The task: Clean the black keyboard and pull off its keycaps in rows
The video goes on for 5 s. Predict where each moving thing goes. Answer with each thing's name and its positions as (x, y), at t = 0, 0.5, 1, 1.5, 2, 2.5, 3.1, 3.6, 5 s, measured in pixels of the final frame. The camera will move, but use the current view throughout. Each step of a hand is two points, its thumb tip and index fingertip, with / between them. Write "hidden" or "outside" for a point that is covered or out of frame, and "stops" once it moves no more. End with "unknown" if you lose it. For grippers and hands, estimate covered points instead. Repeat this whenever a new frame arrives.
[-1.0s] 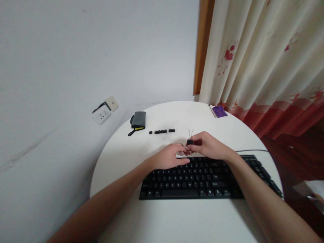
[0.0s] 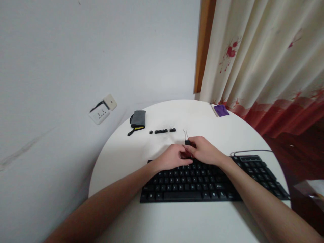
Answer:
black wire keycap puller: (188, 143) (193, 132) (191, 133) (195, 130) (196, 129) (193, 131) (193, 132) (194, 131) (191, 134)
black keycap: hidden (186, 146) (188, 148) (177, 130) stops
left hand: (193, 163)/(191, 161) (187, 149)/(189, 144) (188, 150)/(191, 146) (178, 133)/(178, 130) (179, 131)/(179, 130) (178, 132)/(178, 129) (178, 132)/(178, 129) (176, 129)/(176, 123) (158, 133)/(156, 131)
right hand: (187, 147)/(190, 151) (189, 135)/(188, 139) (188, 136)/(190, 142) (192, 132)/(192, 136) (193, 131)/(193, 136) (191, 133)/(190, 138) (191, 134)/(190, 139) (191, 134)/(190, 139) (189, 137)/(189, 142)

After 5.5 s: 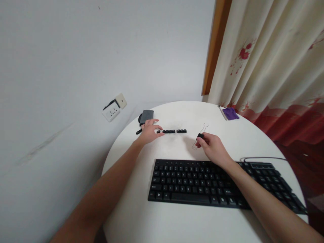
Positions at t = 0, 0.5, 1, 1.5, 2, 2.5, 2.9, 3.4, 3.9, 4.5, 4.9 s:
black wire keycap puller: (200, 136) (201, 136) (200, 136) (199, 137) (200, 137) (200, 137) (200, 137) (206, 135) (205, 134) (189, 153) (190, 149)
black keyboard: (220, 184) (220, 184) (220, 184) (220, 184) (220, 184) (220, 184) (220, 184) (218, 182) (205, 181) (200, 180) (200, 179)
left hand: (163, 133)/(162, 131) (163, 133)/(162, 132) (158, 134)/(158, 131) (159, 134)/(159, 132) (159, 134)/(159, 132) (159, 134)/(159, 132) (159, 130)/(159, 128) (199, 186)/(202, 155) (191, 204)/(196, 160) (193, 166)/(194, 160) (193, 162)/(193, 161)
right hand: (198, 138)/(198, 144) (198, 139)/(197, 144) (197, 139)/(197, 144) (196, 139)/(196, 145) (197, 139)/(197, 145) (197, 140)/(197, 145) (197, 139)/(197, 145) (203, 137)/(208, 145) (203, 137)/(202, 142) (191, 156)/(192, 161) (190, 153)/(193, 158)

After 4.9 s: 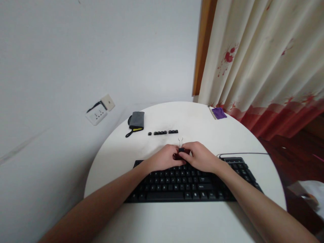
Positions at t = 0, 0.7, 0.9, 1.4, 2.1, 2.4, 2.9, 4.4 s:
black wire keycap puller: (181, 150) (182, 155) (182, 148) (187, 138) (189, 136) (199, 129) (204, 126) (194, 142)
black keycap: hidden hidden hidden (182, 150) (184, 149) (179, 125) (181, 132) hidden
left hand: (185, 163)/(185, 162) (185, 163)/(186, 162) (185, 164)/(186, 162) (184, 155)/(185, 149) (184, 152)/(186, 148) (180, 128)/(181, 126) (181, 133)/(181, 131) (188, 138)/(190, 140)
right hand: (181, 154)/(185, 158) (182, 158)/(183, 161) (182, 152)/(184, 156) (185, 140)/(187, 147) (187, 139)/(189, 144) (195, 131)/(194, 135) (200, 126)/(198, 132) (193, 147)/(200, 153)

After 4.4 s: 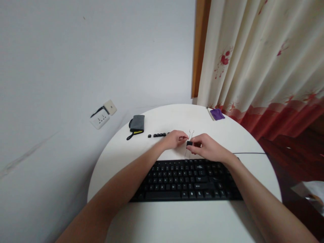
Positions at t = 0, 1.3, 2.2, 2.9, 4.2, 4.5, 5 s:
black wire keycap puller: (190, 143) (183, 144) (197, 130) stops
black keycap: hidden hidden (191, 138) (194, 138) (183, 131) stops
left hand: (186, 140)/(188, 141) (186, 145)/(189, 143) (191, 140)/(194, 136) (194, 141)/(196, 138) (184, 134)/(184, 132) stops
right hand: (189, 147)/(196, 154) (184, 150)/(185, 155) (195, 133)/(193, 136) stops

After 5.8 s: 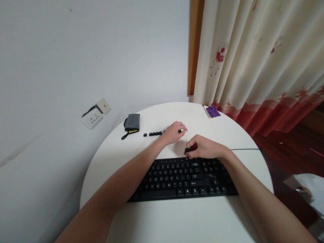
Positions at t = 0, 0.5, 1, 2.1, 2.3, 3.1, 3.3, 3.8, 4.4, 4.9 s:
black wire keycap puller: (188, 150) (183, 143) (198, 124) stops
black keycap: hidden hidden (191, 133) (193, 133) (194, 134) (183, 129) stops
left hand: (185, 131)/(188, 132) (187, 132)/(189, 134) (185, 128)/(190, 126) (194, 137)/(195, 133) (194, 136)/(194, 133) (184, 133)/(183, 130) (184, 132)/(183, 130) (184, 132)/(183, 130) (169, 116)/(173, 115) (180, 133)/(183, 124)
right hand: (188, 155)/(190, 159) (185, 150)/(186, 155) (195, 126)/(193, 130) (196, 127)/(194, 130) (196, 127)/(194, 131) (195, 128)/(193, 132) (195, 128)/(193, 132) (194, 128)/(192, 133) (196, 126)/(195, 129) (195, 126)/(194, 130)

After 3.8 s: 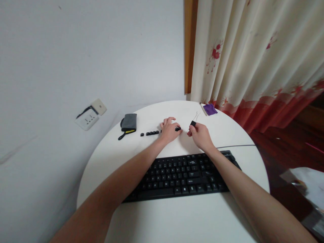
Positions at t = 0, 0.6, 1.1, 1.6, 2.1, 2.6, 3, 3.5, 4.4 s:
black wire keycap puller: (193, 124) (196, 121) (195, 122) (195, 122) (196, 121) (189, 137) (190, 150) (186, 143) (197, 124)
left hand: (182, 131)/(180, 129) (165, 116)/(169, 114) (177, 132)/(180, 123) (177, 130)/(179, 122) (175, 123)/(177, 118) (178, 124)/(183, 123) (179, 126)/(183, 125) (180, 127)/(184, 126) (189, 136)/(192, 130)
right hand: (191, 127)/(189, 131) (193, 124)/(191, 127) (192, 125)/(191, 128) (192, 125)/(190, 129) (192, 124)/(191, 127) (185, 142)/(187, 146) (189, 156)/(190, 158) (183, 148)/(188, 154) (191, 124)/(191, 130)

